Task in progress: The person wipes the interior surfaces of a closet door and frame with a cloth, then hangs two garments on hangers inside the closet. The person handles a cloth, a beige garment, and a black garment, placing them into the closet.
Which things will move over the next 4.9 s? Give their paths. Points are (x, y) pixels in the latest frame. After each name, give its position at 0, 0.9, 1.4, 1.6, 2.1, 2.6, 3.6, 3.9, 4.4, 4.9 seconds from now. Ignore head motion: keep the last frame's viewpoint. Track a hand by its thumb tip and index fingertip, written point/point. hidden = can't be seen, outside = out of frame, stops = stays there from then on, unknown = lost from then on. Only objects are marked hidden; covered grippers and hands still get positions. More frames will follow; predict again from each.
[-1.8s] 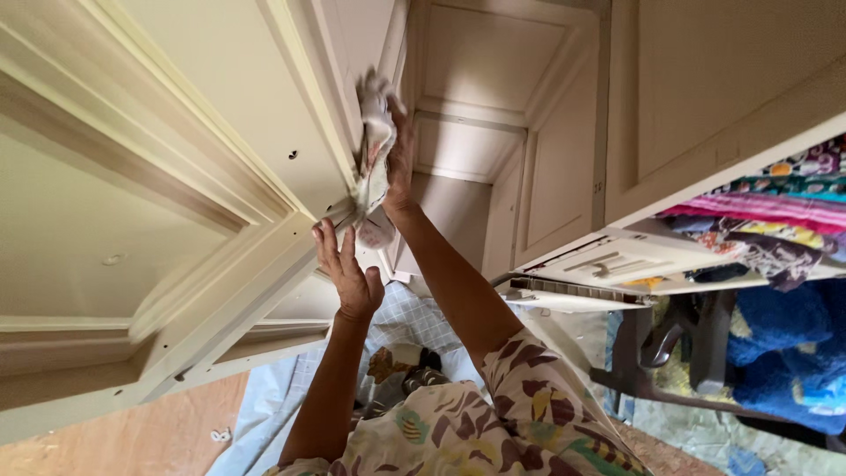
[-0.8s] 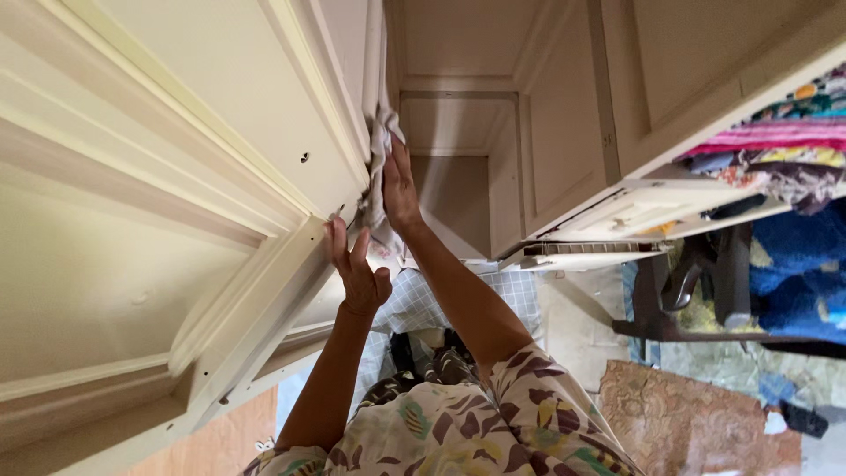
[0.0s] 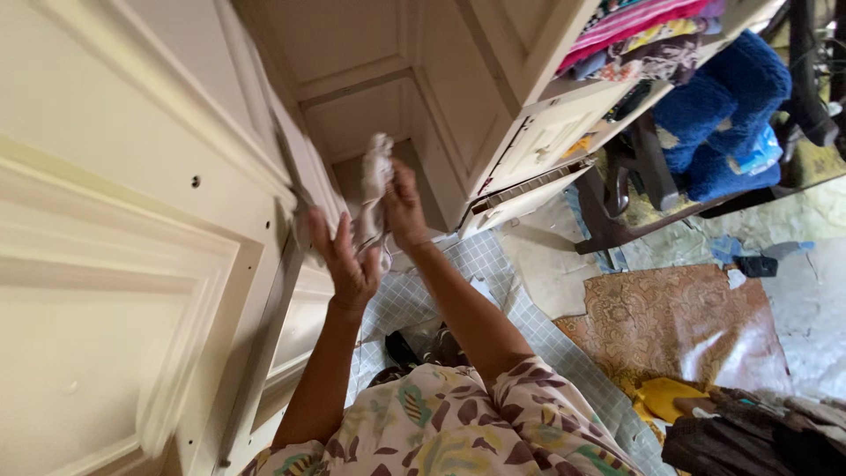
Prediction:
white cleaning cloth: (375, 185) (493, 95) (490, 43) (493, 72) (482, 55) (494, 42) (534, 24) (535, 37) (544, 23) (519, 67)
left hand: (370, 246)/(340, 211) (488, 116)/(486, 87) (497, 76)/(489, 43) (500, 113)/(494, 82) (490, 97)/(485, 65) (499, 80)/(499, 47) (541, 73)/(541, 45) (539, 87)/(544, 67) (540, 72)/(542, 43) (527, 103)/(520, 74)
right hand: (383, 184)/(384, 164) (513, 106)/(513, 88) (544, 84)/(561, 50) (551, 85)/(564, 52) (567, 89)/(561, 51) (574, 98)/(557, 58) (587, 123)/(548, 79) (593, 133)/(555, 88) (591, 130)/(555, 92) (615, 87)/(569, 57)

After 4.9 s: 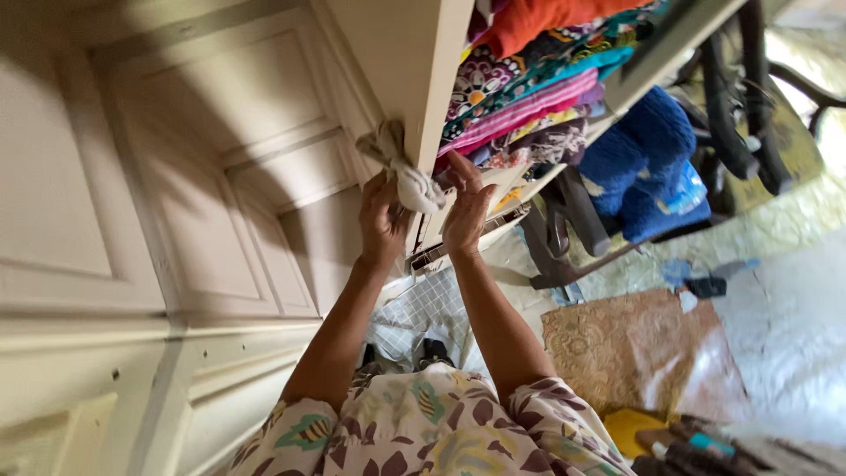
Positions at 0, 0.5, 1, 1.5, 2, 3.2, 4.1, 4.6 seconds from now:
white cleaning cloth: (403, 169) (400, 165) (399, 186) (406, 177) (403, 175) (399, 199) (387, 187) (400, 150)
left hand: (418, 201)/(402, 179) (423, 193)/(408, 166) (407, 198)/(407, 175) (405, 199)/(384, 159) (395, 190)/(397, 172) (346, 204)/(380, 185) (289, 248)/(326, 222) (264, 263)/(307, 235)
right hand: (496, 188)/(454, 156) (485, 181)/(452, 153) (444, 183)/(426, 174) (436, 181)/(448, 163) (415, 202)/(429, 183) (397, 229)/(431, 199) (395, 199)/(436, 184) (398, 159)/(390, 131)

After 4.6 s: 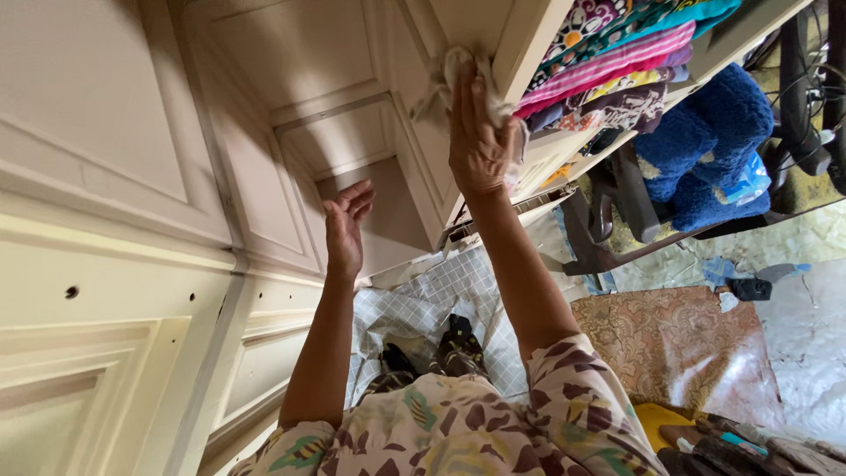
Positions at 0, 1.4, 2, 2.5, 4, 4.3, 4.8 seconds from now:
white cleaning cloth: (469, 99) (382, 221) (372, 224) (335, 246) (246, 190) (236, 222) (263, 254)
left hand: (325, 205)/(364, 184) (340, 223)/(325, 198) (354, 224)/(347, 216) (310, 264)/(304, 260) (241, 339)/(223, 339) (250, 345)/(229, 344) (241, 376)/(216, 378)
right hand: (464, 110)/(463, 76) (387, 194)/(381, 168) (374, 224)/(362, 190) (376, 237)/(366, 228) (257, 221)/(259, 186) (247, 256)/(226, 224) (259, 294)/(247, 280)

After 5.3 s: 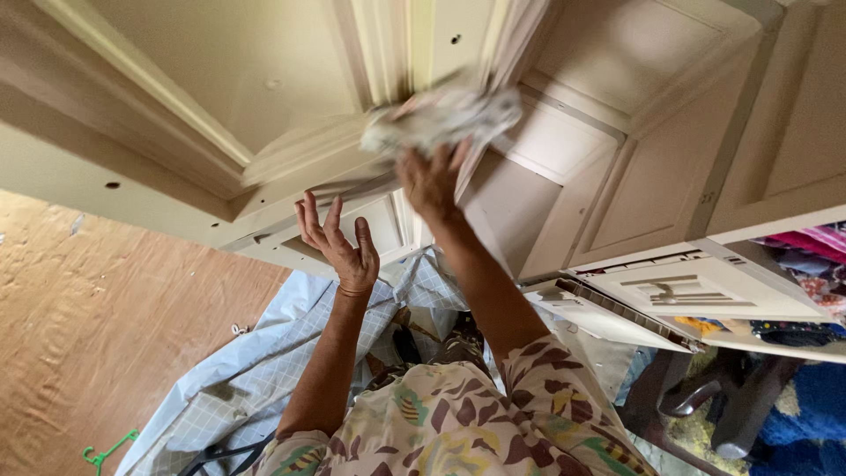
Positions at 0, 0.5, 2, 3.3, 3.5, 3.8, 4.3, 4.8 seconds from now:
white cleaning cloth: (443, 122) (458, 133) (486, 131) (487, 124) (480, 147) (482, 169) (510, 207) (591, 247)
left hand: (358, 216)/(338, 196) (319, 236)/(294, 217) (434, 196)/(423, 169) (435, 190)/(423, 163) (434, 195)/(422, 168) (438, 207)/(431, 177) (490, 230)/(495, 198) (577, 271)/(581, 238)
right hand: (395, 160)/(399, 130) (410, 166)/(422, 149) (465, 150)/(480, 131) (457, 152)/(461, 135) (460, 173)/(463, 164) (469, 194)/(479, 173) (511, 232)/(514, 216) (583, 268)/(568, 264)

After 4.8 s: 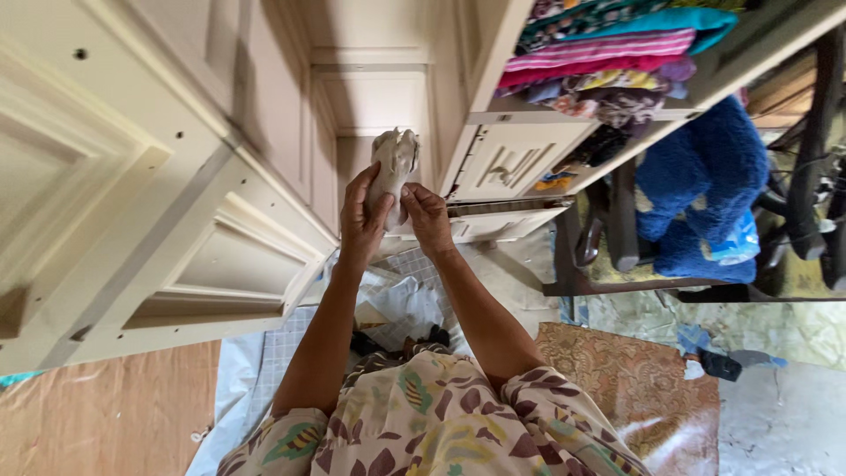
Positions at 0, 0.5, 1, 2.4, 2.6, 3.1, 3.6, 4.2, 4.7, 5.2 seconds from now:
white cleaning cloth: (393, 169) (437, 166) (446, 128) (459, 82) (459, 104) (501, 181) (566, 267) (583, 309) (585, 375) outside
left hand: (390, 195)/(373, 167) (436, 178)/(425, 151) (443, 139)/(434, 114) (457, 103)/(459, 76) (459, 122)/(462, 99) (485, 198)/(497, 177) (550, 287)/(562, 252) (574, 319)/(600, 292) (571, 373)/(596, 364) (602, 471)/(622, 469)
right hand: (403, 190)/(391, 194) (480, 176)/(457, 169) (509, 147)/(494, 131) (499, 135)/(496, 114) (498, 140)/(491, 121) (536, 192)/(521, 179) (603, 281)/(629, 283) (598, 327)/(611, 322) (585, 389)/(612, 393) outside

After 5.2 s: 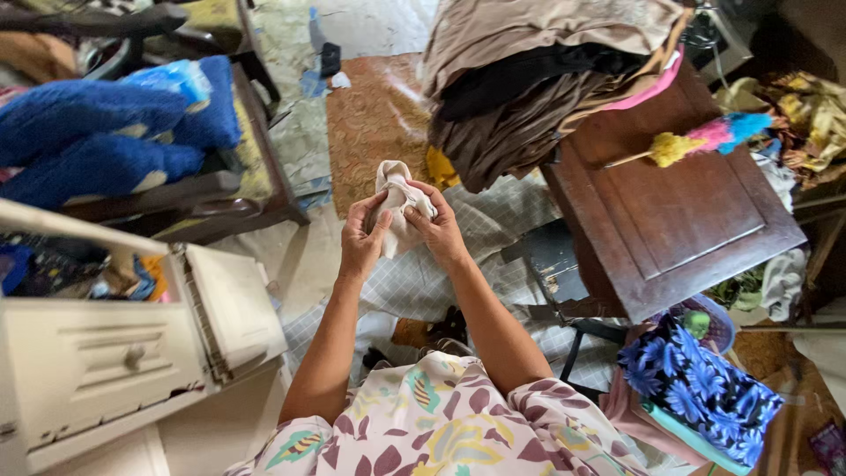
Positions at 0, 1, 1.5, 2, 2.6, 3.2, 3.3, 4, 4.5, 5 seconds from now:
white cleaning cloth: (398, 205) (528, 160) (559, 143) (602, 182) (644, 230) stops
left hand: (388, 214)/(383, 195) (534, 153)/(535, 137) (562, 125)/(569, 111) (606, 150)/(615, 145) (631, 138)/(639, 133) (593, 90)/(595, 77) (591, 75)/(593, 62) (565, 2)/outside outside (580, 17)/outside
right hand: (406, 210)/(409, 185) (552, 153)/(563, 134) (579, 133)/(598, 119) (628, 171)/(653, 165) (678, 190)/(710, 192) (649, 137)/(664, 134) (642, 123)/(657, 121) (626, 57)/(643, 57) (633, 42)/(656, 44) (629, 45)/(647, 45)

